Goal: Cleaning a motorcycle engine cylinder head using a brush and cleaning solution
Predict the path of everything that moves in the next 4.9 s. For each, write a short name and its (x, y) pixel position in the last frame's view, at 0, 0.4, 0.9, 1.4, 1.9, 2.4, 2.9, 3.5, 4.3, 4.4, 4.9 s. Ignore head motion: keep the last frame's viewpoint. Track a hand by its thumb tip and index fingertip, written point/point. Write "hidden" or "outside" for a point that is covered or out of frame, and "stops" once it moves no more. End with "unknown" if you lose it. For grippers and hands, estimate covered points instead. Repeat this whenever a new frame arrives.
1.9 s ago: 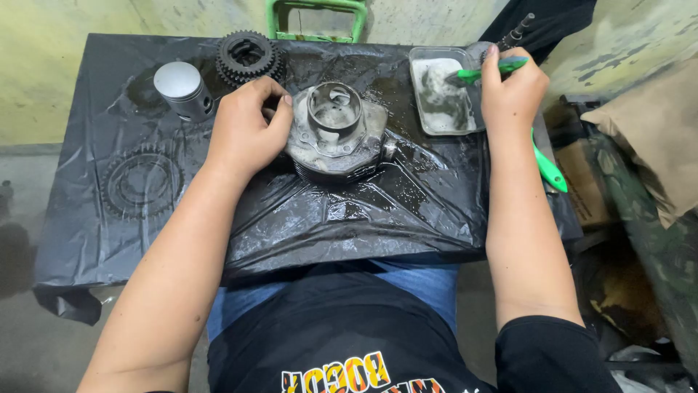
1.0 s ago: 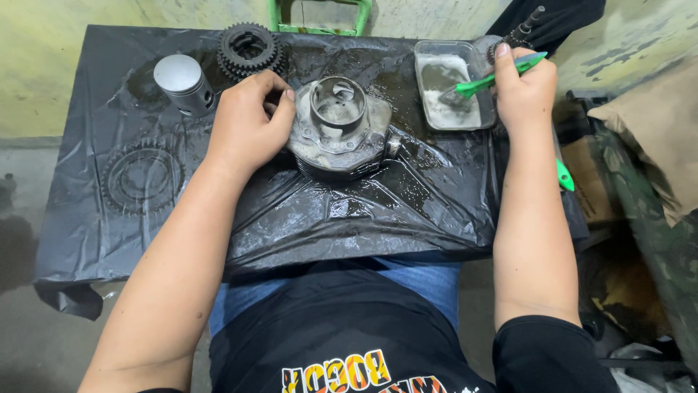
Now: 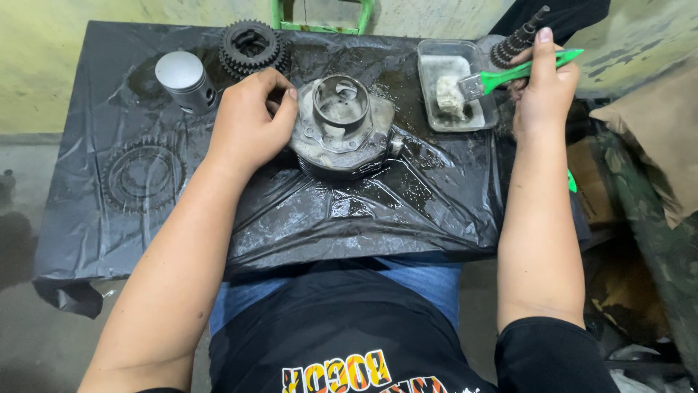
green and grey handled paintbrush: (504, 76) (517, 60) (513, 60) (518, 70) (469, 83) (439, 103) (429, 110) (428, 106) (447, 123) (445, 130) (456, 130)
left hand: (291, 96)/(291, 102) (276, 79)/(284, 76) (256, 59)/(261, 49) (266, 66)/(279, 68) (266, 68)/(277, 75) (265, 69)/(282, 78) (272, 70)/(286, 80) stops
right hand: (548, 32)/(521, 65) (574, 26)/(533, 55) (563, 26)/(530, 53) (563, 35)/(533, 59) (505, 47)/(479, 72) (441, 85)/(445, 92) (428, 86)/(435, 102) (427, 77)/(434, 98) (448, 98)/(457, 119) (448, 108)/(458, 128) (462, 105)/(468, 125)

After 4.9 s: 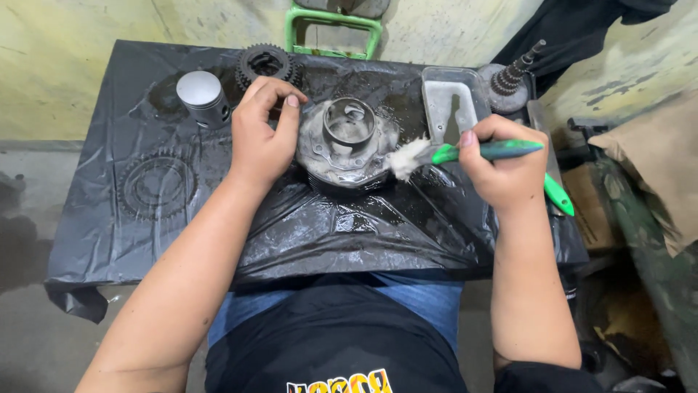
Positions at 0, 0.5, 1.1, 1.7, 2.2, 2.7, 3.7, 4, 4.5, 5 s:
green and grey handled paintbrush: (457, 153) (446, 138) (435, 118) (399, 174) (434, 124) (420, 134) (411, 173) (409, 170) (432, 137) (433, 151)
left hand: (289, 92)/(303, 101) (289, 94)/(303, 101) (290, 99)/(301, 106) (292, 100)/(304, 107) (286, 101)/(297, 108) (279, 98)/(291, 106) (271, 87)/(285, 92) (279, 91)/(292, 96) stops
right hand: (463, 130)/(469, 149) (457, 112)/(460, 132) (446, 95)/(449, 118) (404, 155)/(406, 169) (443, 95)/(442, 115) (426, 116)/(431, 137) (417, 150)/(416, 167) (417, 149)/(416, 166) (439, 110)/(440, 131) (443, 129)/(443, 147)

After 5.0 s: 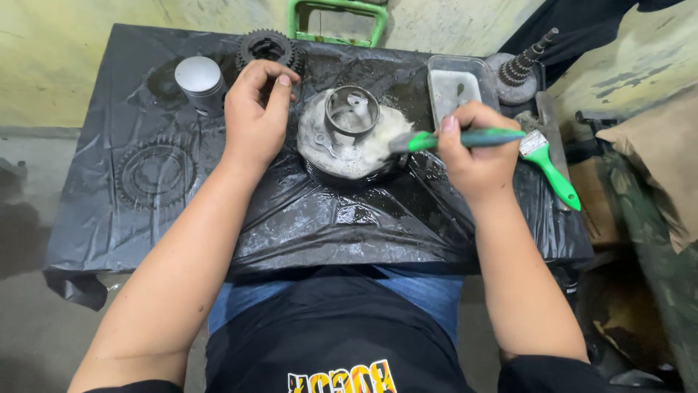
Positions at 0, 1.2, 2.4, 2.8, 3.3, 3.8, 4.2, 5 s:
green and grey handled paintbrush: (436, 141) (439, 138) (407, 177) (430, 156) (401, 206) (371, 176) (361, 188) (261, 94)
left hand: (281, 79)/(294, 83) (352, 144)/(368, 85) (362, 127)/(352, 70) (344, 148)/(338, 92) (336, 144)/(321, 91) (287, 107)/(277, 59) (266, 93)/(265, 56) (204, 59)/(240, 47)
right hand: (447, 118)/(446, 137) (452, 123)/(449, 138) (421, 162)/(420, 181) (445, 145)/(443, 162) (404, 197)/(404, 209) (372, 160)/(375, 174) (359, 170)/(371, 184) (264, 113)/(273, 89)

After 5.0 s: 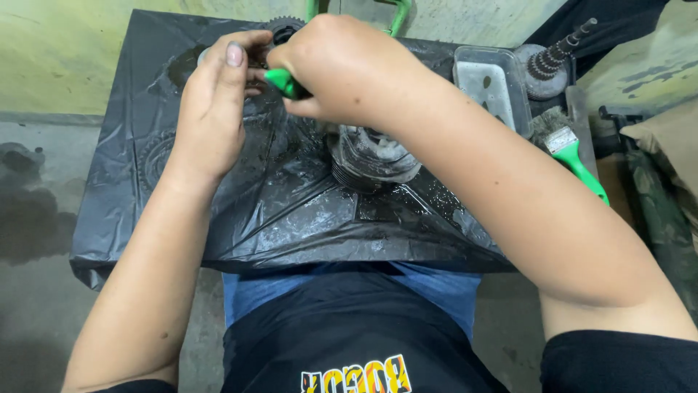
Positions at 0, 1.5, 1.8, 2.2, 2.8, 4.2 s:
green and grey handled paintbrush: (288, 86) (344, 105) (418, 145) (489, 140) (499, 118) (488, 85)
left hand: (237, 51)/(270, 38) (331, 182)/(326, 121) (340, 188)/(326, 127) (347, 183)/(335, 124) (308, 136)/(332, 117) (307, 117)/(324, 119)
right hand: (290, 106)/(300, 82) (330, 105)/(353, 110) (404, 131)/(425, 145) (489, 120)/(489, 136) (509, 92)/(507, 108) (496, 57)/(488, 75)

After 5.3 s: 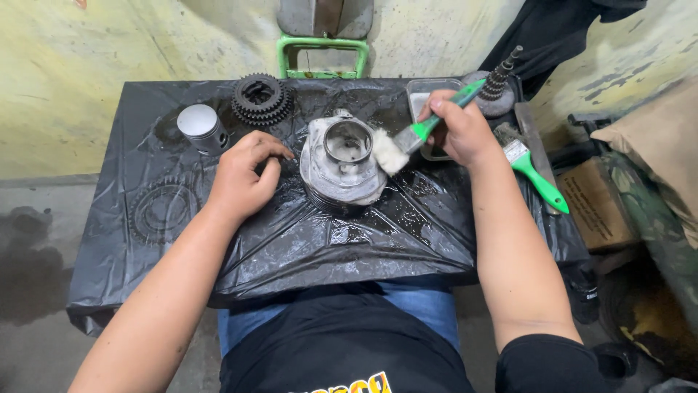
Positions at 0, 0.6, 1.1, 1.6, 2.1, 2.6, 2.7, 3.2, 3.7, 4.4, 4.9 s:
green and grey handled paintbrush: (434, 120) (419, 113) (429, 116) (435, 125) (434, 125) (434, 121) (435, 121) (401, 114) (421, 115) (434, 118) (426, 120)
right hand: (432, 104)/(427, 117) (424, 96)/(416, 103) (433, 94)/(424, 106) (437, 94)/(425, 118) (444, 90)/(431, 117) (446, 88)/(429, 115) (448, 86)/(428, 113) (403, 104)/(396, 110) (429, 92)/(417, 107) (446, 86)/(431, 111) (432, 94)/(417, 113)

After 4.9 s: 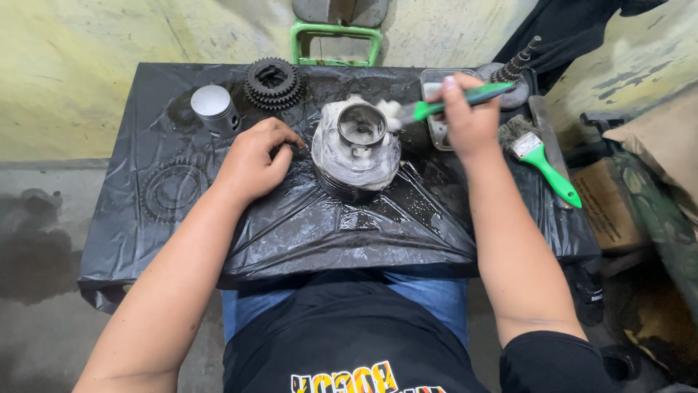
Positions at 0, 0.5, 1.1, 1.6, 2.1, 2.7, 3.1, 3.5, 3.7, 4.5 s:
green and grey handled paintbrush: (440, 106) (413, 102) (428, 103) (444, 107) (421, 107) (424, 101) (408, 105) (443, 109) stops
right hand: (447, 79)/(431, 99) (413, 92)/(404, 97) (431, 84)/(419, 95) (454, 79)/(437, 101) (423, 88)/(411, 100) (430, 86)/(419, 94) (407, 101)/(396, 98) (451, 86)/(432, 101) (458, 87)/(440, 109) (456, 80)/(436, 107)

